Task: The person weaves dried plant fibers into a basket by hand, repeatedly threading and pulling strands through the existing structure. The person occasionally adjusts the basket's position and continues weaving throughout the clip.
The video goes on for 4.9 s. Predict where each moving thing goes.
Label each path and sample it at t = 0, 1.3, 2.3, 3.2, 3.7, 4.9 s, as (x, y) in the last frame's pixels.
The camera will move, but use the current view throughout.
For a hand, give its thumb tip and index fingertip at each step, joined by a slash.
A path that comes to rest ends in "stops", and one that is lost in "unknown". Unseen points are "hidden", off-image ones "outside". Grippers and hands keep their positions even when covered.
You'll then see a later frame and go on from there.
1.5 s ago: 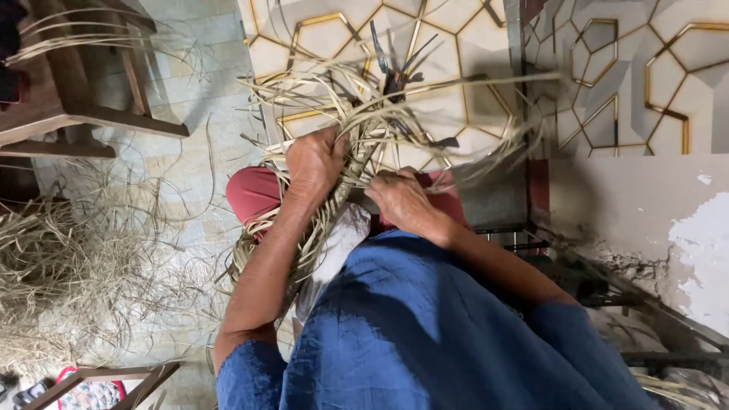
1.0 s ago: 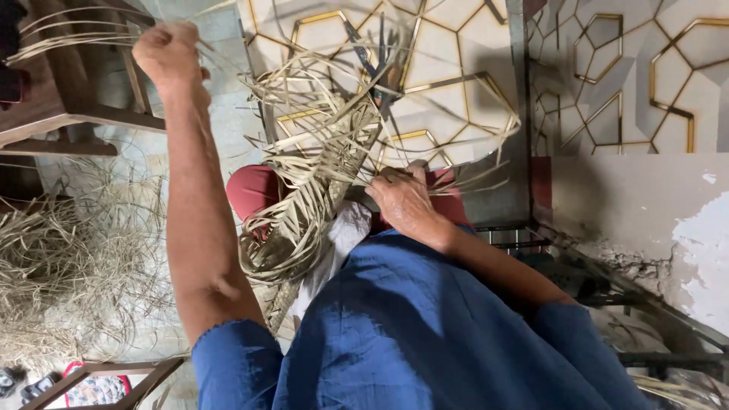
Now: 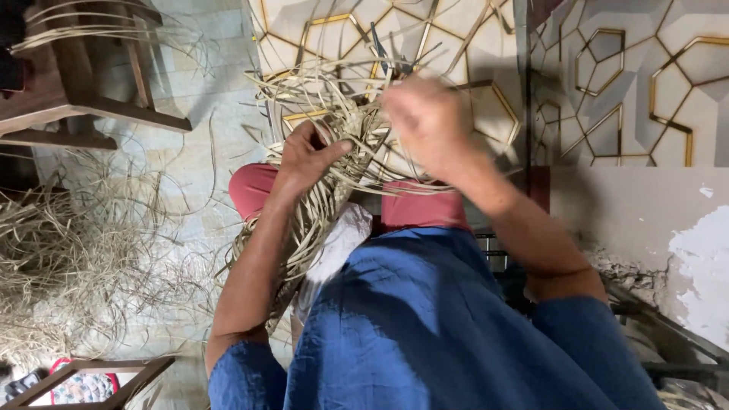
left hand: (351, 143)/(307, 120) (328, 126)/(310, 108) (340, 136)/(339, 137) (296, 142)/(280, 137) (328, 156)/(328, 157) (325, 149)/(327, 155)
right hand: (384, 103)/(380, 104) (349, 130)/(344, 125) (352, 132)/(348, 131) (354, 147)/(356, 143) (354, 164)/(359, 151) (337, 177)/(344, 179)

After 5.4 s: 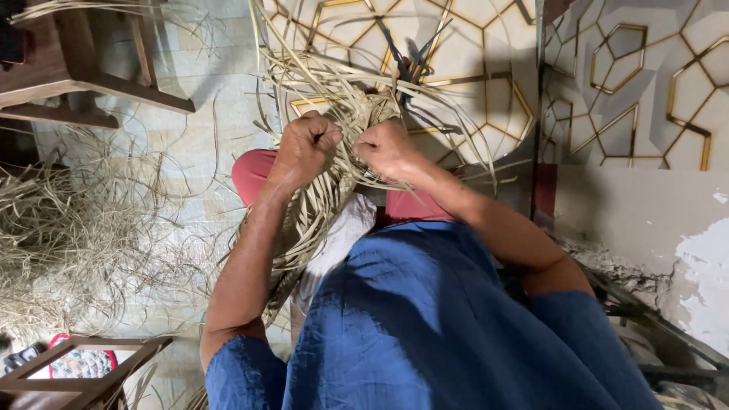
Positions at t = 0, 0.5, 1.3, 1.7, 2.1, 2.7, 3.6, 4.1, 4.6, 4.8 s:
left hand: (339, 136)/(337, 143) (342, 136)/(340, 141) (343, 139)/(339, 150) (343, 134)/(332, 147) (342, 130)/(329, 147) (350, 139)/(342, 146) (352, 129)/(340, 145) (353, 133)/(340, 145) (355, 129)/(344, 140) (356, 125)/(350, 133)
right hand: (355, 150)/(355, 159) (359, 145)/(360, 154) (341, 120)/(344, 122) (351, 151)/(358, 149) (368, 145)/(366, 142) (367, 120)/(357, 115) (353, 141)/(359, 130) (372, 141)/(372, 142) (361, 111)/(355, 104) (368, 119)/(363, 113)

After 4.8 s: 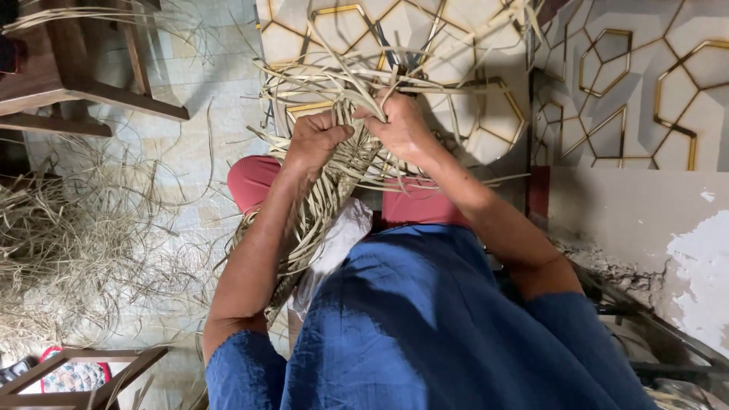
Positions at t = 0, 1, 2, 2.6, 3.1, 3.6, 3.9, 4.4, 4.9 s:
partly woven dried-fiber basket: (326, 189) (327, 193) (334, 195) (339, 192) (333, 176) (332, 176) (334, 177) (336, 184) (326, 181)
left hand: (352, 127)/(347, 135) (352, 126)/(341, 147) (357, 120)/(347, 142) (364, 128)/(358, 126) (331, 80)/(331, 76) unknown
right hand: (364, 121)/(359, 116) (374, 149)/(373, 142) unknown

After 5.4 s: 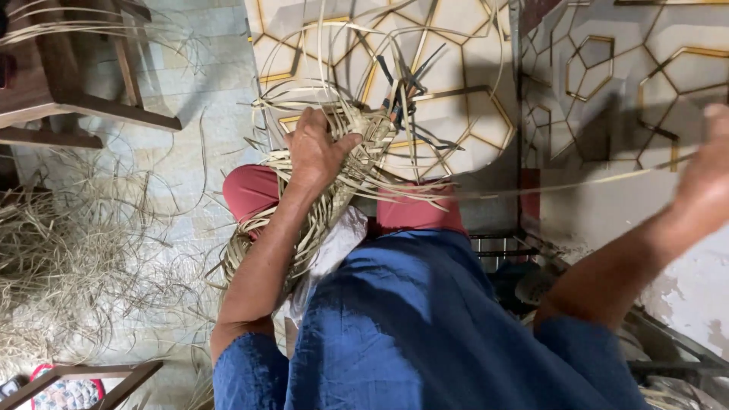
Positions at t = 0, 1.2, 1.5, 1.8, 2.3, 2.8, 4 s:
left hand: (361, 137)/(327, 122) (321, 98)/(319, 101) (317, 107)/(284, 78) (363, 146)/(352, 125) (137, 233)/(150, 218) (187, 155)/(164, 149) (332, 150)/(334, 157)
right hand: (702, 108)/(697, 151) (362, 134)/(355, 129) (361, 133)/(357, 126) (362, 132)/(358, 126) (360, 135)/(358, 129) (373, 119)/(369, 110) (338, 117)/(337, 117)

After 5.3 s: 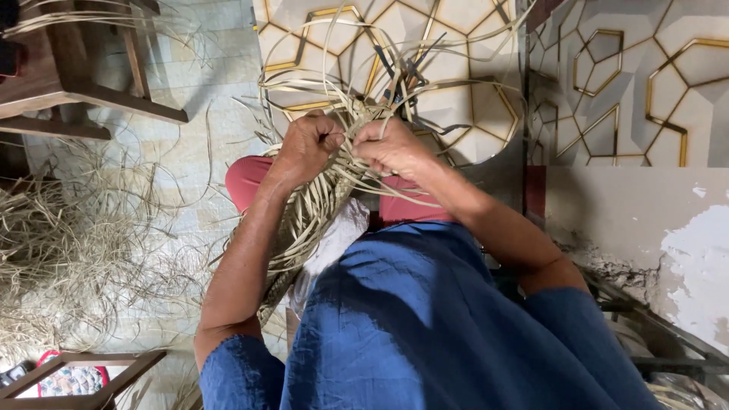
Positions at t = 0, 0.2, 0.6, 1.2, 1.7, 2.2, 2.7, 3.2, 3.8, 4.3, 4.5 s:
left hand: (346, 139)/(341, 143) (345, 139)/(342, 143) (341, 141)/(337, 145) (337, 133)/(338, 143) (344, 131)/(335, 147) (345, 137)/(340, 144) (346, 132)/(340, 143) (348, 128)/(343, 144) (353, 132)/(339, 142) (352, 124)/(336, 141) (355, 121)/(337, 135)
right hand: (357, 150)/(352, 148) (358, 141)/(355, 142) (356, 107)/(338, 101) (352, 141)/(356, 138) (360, 139)/(364, 146) (367, 116)/(362, 113) (351, 112)/(352, 102) (363, 150)/(365, 148) (367, 134)/(369, 136) (363, 108)/(364, 104) (368, 116)/(360, 112)

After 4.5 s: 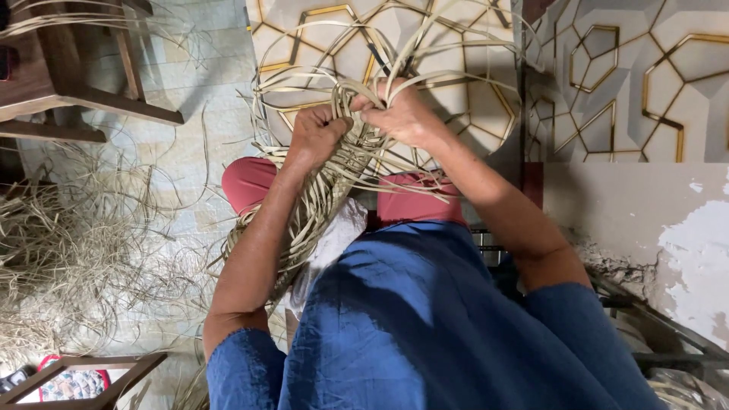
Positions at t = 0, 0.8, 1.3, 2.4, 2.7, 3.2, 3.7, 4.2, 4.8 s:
partly woven dried-fiber basket: (322, 191) (318, 191) (322, 196) (325, 181) (329, 181) (327, 170) (333, 181) (332, 185) (331, 188)
left hand: (350, 121)/(332, 135) (337, 123)/(340, 136) (357, 129)/(352, 131) (334, 91)/(328, 95) unknown
right hand: (363, 116)/(355, 111) (354, 128)/(360, 125) (449, 101)/(454, 99) (385, 179)/(393, 182) (395, 179)/(402, 185) (420, 114)/(418, 106) (405, 70)/(388, 44) (370, 87)/(366, 100) (356, 122)/(343, 126)

